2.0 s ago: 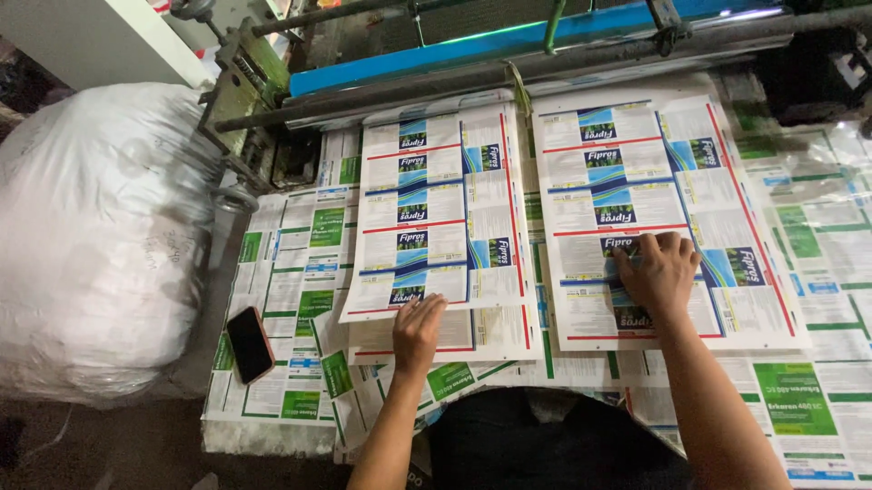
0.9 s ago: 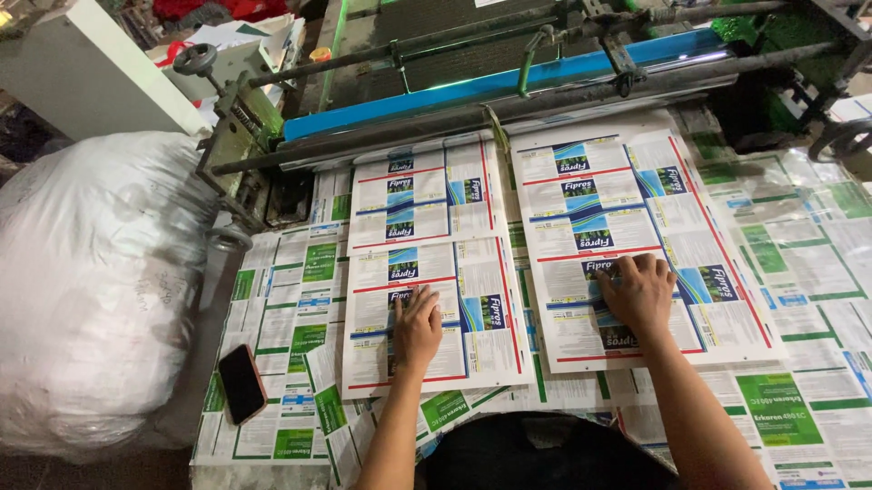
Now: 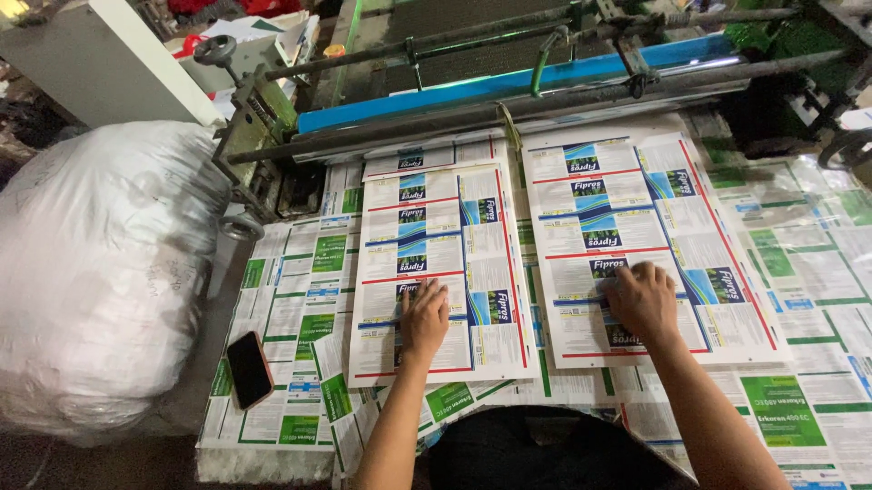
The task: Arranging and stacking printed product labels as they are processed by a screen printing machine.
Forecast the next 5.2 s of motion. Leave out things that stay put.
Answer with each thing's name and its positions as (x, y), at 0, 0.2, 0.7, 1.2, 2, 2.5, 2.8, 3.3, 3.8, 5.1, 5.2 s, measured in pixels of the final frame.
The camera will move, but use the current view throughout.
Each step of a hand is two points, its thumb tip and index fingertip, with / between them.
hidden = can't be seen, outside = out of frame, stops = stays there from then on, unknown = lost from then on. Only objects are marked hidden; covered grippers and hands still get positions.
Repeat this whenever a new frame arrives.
printed Fipros label sheet: (646, 245) (646, 245) (646, 245) (631, 226) (624, 203) (619, 185) (624, 178) (551, 25) stops
printed Fipros label sheet: (439, 269) (439, 269) (439, 269) (439, 269) (439, 269) (439, 269) (439, 269) (439, 269) (448, 241) (437, 199) (438, 63)
left hand: (444, 299)/(445, 290) (449, 320)/(451, 320) (456, 384)/(451, 364) (449, 369)/(446, 370) (452, 368)/(447, 368) (451, 370)/(445, 371) (451, 370)/(446, 371) (451, 370)/(446, 372) (426, 336)/(424, 338) (432, 277)/(443, 267) (441, 292)/(446, 282)
right hand: (606, 287)/(622, 277) (616, 327)/(625, 313) (622, 368)/(624, 341) (645, 328)/(641, 325) (629, 315)/(609, 302) (616, 291)/(598, 278) (613, 284)/(597, 267) (616, 279)/(604, 259) (612, 278)/(602, 261) (612, 283)/(606, 267) (616, 302)/(610, 284)

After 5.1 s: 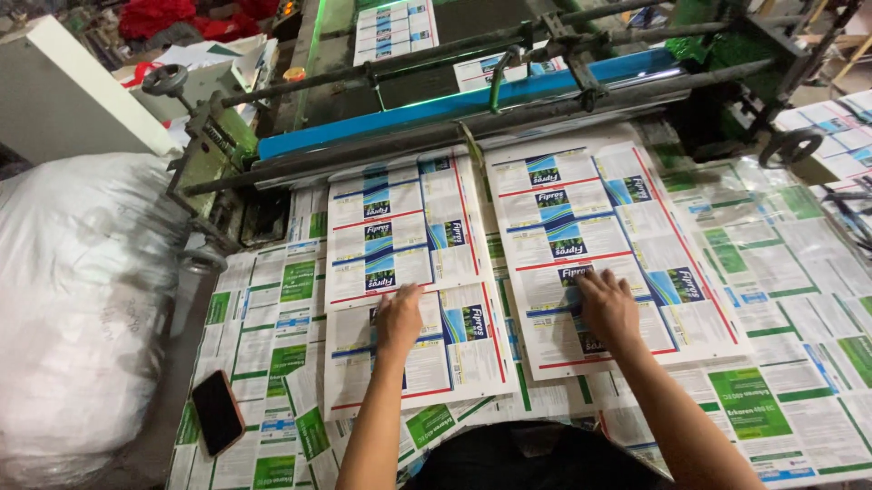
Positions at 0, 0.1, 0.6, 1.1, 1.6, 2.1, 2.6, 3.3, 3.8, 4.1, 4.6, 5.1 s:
printed Fipros label sheet: (405, 227) (391, 93) stops
printed Fipros label sheet: (609, 252) (609, 252) (609, 252) (605, 241) (589, 242) (579, 216) (569, 194) (497, 64) stops
printed Fipros label sheet: (429, 347) (429, 347) (429, 347) (429, 347) (399, 275) (402, 282) (413, 286) (404, 277) (406, 268) (403, 253) (400, 229) (396, 93)
left hand: (410, 301)/(419, 290) (420, 315)/(423, 304) (436, 407)/(422, 372) (430, 397)/(425, 376) (427, 389)/(428, 373) (424, 390)/(427, 375) (421, 392)/(426, 379) (391, 371)/(399, 364) (406, 368)/(414, 362) (402, 345)/(411, 339) (400, 314)/(410, 304) (428, 390)/(420, 367)
right hand: (585, 292)/(578, 277) (591, 311)/(583, 294) (611, 376)/(598, 336) (619, 336)/(613, 334) (621, 362)/(599, 347) (593, 310)/(575, 298) (590, 294)/(571, 264) (586, 290)/(576, 272) (587, 286)/(579, 270) (584, 284)/(578, 271) (586, 287)/(578, 272) (595, 354)/(591, 329)

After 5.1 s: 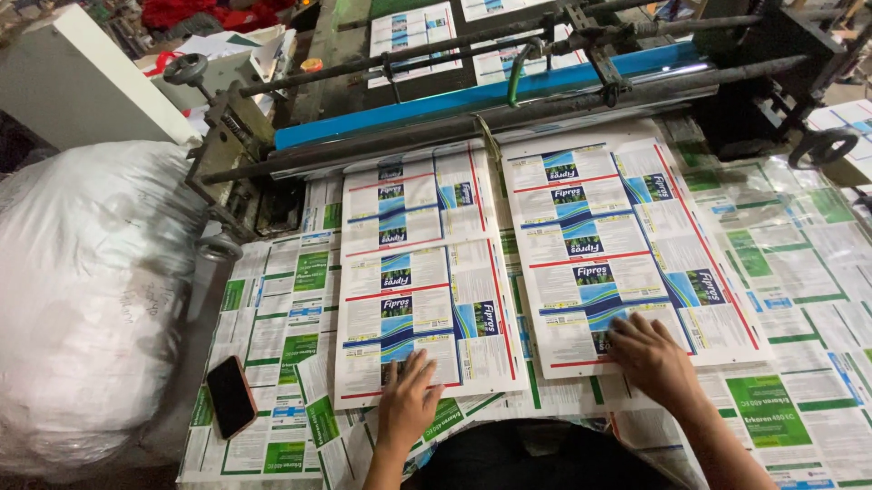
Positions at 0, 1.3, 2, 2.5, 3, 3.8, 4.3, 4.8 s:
printed Fipros label sheet: (624, 253) (641, 240) (613, 216) (593, 192) (546, 45) stops
printed Fipros label sheet: (428, 318) (428, 318) (428, 318) (428, 318) (403, 272) (413, 251) (432, 224) (485, 187)
left hand: (441, 384)/(433, 360) (444, 382)/(439, 362) (444, 386)/(440, 366) (442, 387)/(438, 370) (409, 345)/(408, 347) (408, 357)/(417, 350) (401, 314)/(412, 305) (435, 314)/(431, 302)
right hand: (611, 353)/(609, 328) (651, 373)/(623, 353) (622, 325)/(600, 307) (608, 286)/(586, 267) (601, 282)/(598, 260) (603, 279)/(604, 264) (603, 281)/(604, 267) (607, 286)/(605, 270)

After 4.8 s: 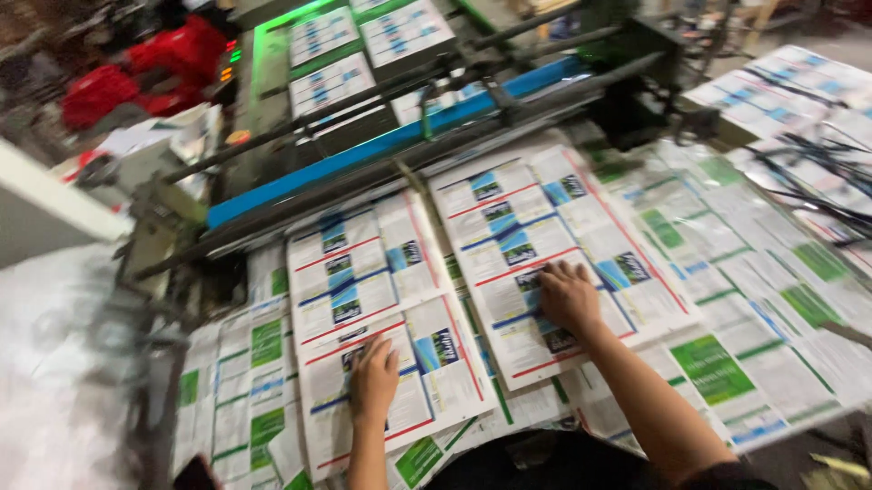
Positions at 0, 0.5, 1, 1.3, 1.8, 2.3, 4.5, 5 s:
printed Fipros label sheet: (561, 252) (561, 252) (554, 241) (537, 245) (528, 237) (513, 217) (551, 46) (551, 46)
left hand: (395, 353)/(389, 343) (413, 428)/(408, 400) (417, 430)/(407, 407) (413, 425)/(410, 417) (414, 430)/(411, 427) (413, 432)/(409, 428) unknown
right hand: (547, 289)/(542, 274) (572, 374)/(555, 333) (582, 329)/(580, 329) (593, 334)/(572, 333) (577, 330)/(555, 326) (553, 301)/(535, 295) (542, 299)/(527, 279) (540, 300)/(529, 284)

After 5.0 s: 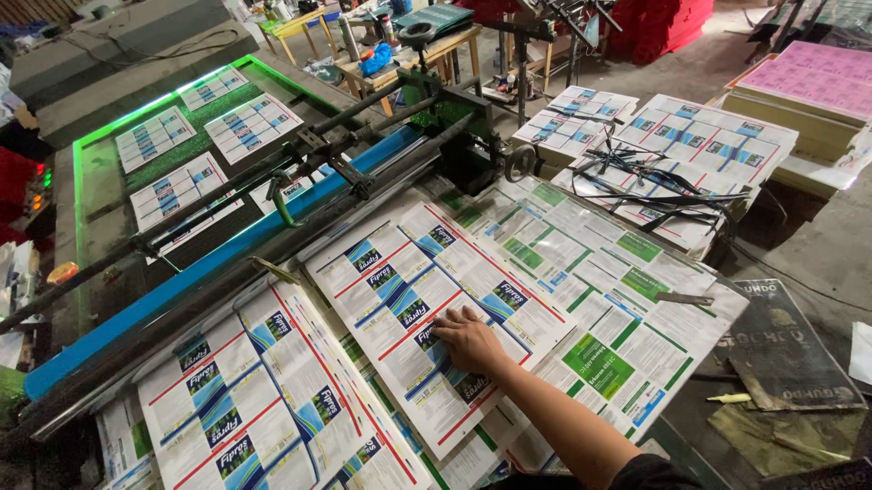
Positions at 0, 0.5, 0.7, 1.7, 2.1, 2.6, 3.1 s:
printed Fipros label sheet: hidden (244, 389) (237, 382) (198, 241) stops
printed Fipros label sheet: (439, 313) (439, 313) (439, 313) (439, 313) (439, 313) (439, 313) (442, 280)
right hand: (445, 342)/(430, 330) (448, 344)/(431, 332) (448, 342)/(431, 331) (446, 344)/(430, 333) (443, 344)/(432, 333) (494, 415)/(473, 387) (500, 359)/(489, 357)

